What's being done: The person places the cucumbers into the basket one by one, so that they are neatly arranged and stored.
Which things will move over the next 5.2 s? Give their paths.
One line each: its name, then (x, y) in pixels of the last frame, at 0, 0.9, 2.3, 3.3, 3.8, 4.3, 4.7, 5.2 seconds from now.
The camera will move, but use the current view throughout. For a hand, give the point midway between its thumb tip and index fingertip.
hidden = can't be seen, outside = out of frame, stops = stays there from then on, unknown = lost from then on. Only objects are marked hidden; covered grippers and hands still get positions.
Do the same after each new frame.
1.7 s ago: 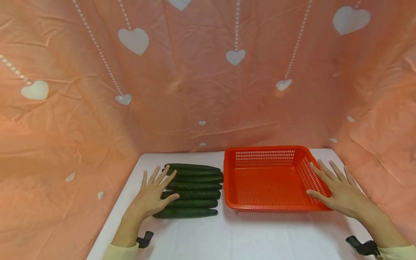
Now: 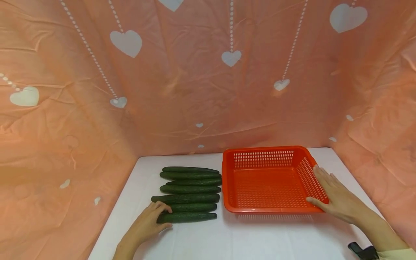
tapered green cucumber: (186, 217) (187, 217) (205, 183) (259, 186) (272, 194) (269, 204) stops
left hand: (169, 220) (169, 218) (189, 187) (243, 187) (258, 193) (259, 195) (242, 185) (206, 188)

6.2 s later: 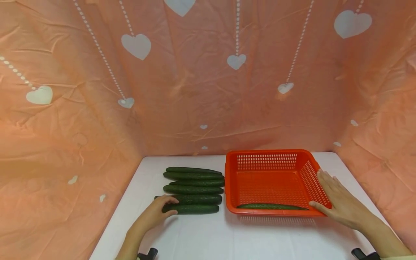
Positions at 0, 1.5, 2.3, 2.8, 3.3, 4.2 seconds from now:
green cucumber: (187, 209) (188, 209) (210, 188) (238, 180) (263, 184) (274, 191)
left hand: (176, 208) (172, 209) (191, 190) (218, 182) (243, 182) (257, 188)

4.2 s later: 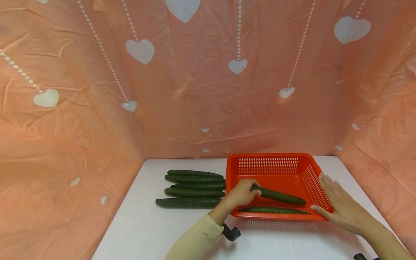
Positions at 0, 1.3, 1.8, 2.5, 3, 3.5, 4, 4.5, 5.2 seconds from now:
long dark green cucumber: (189, 203) (189, 203) (189, 203) (189, 203) (189, 203) (189, 203) (190, 204) (185, 199) (199, 181)
left hand: (259, 192) (213, 181) (192, 186) (176, 197) (171, 203) (171, 204) (169, 205) (164, 201) (177, 188)

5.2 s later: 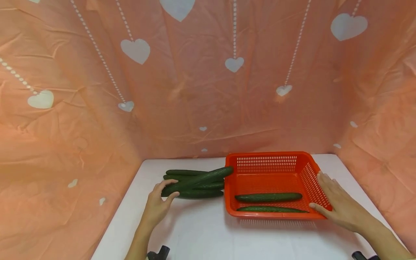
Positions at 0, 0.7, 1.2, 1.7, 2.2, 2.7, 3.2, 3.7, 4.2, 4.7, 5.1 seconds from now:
long dark green cucumber: (197, 181) (237, 171) (258, 171) (267, 178) (271, 182) (276, 190) (271, 188) stops
left hand: (176, 188) (214, 174) (236, 171) (247, 175) (252, 178) (254, 186) (250, 178) (213, 176) (187, 187) (178, 193) (176, 196)

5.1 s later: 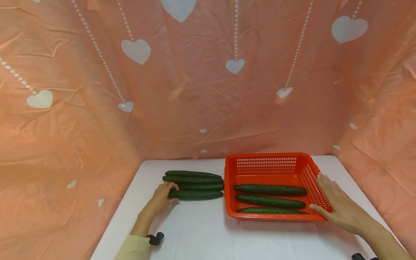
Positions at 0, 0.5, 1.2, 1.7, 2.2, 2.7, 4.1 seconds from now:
green cucumber: (194, 195) (194, 197) (190, 191) (198, 182) (219, 178) (240, 173) (273, 165)
left hand: (176, 196) (177, 200) (173, 196) (180, 188) (200, 181) (221, 174) (257, 166)

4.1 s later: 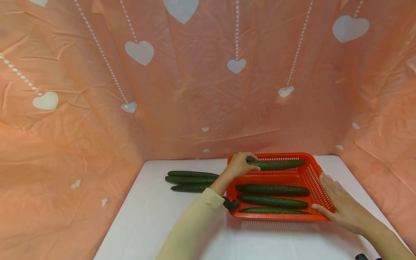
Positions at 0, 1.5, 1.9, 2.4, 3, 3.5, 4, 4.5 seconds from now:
green cucumber: (275, 165) (269, 174) stops
short green cucumber: (196, 188) (196, 188) (196, 188) (196, 188) (196, 188) (206, 186) (205, 186) (197, 184)
left hand: (259, 166) (232, 164) (213, 168) (198, 179) (194, 185) (192, 193) (190, 195) (184, 194)

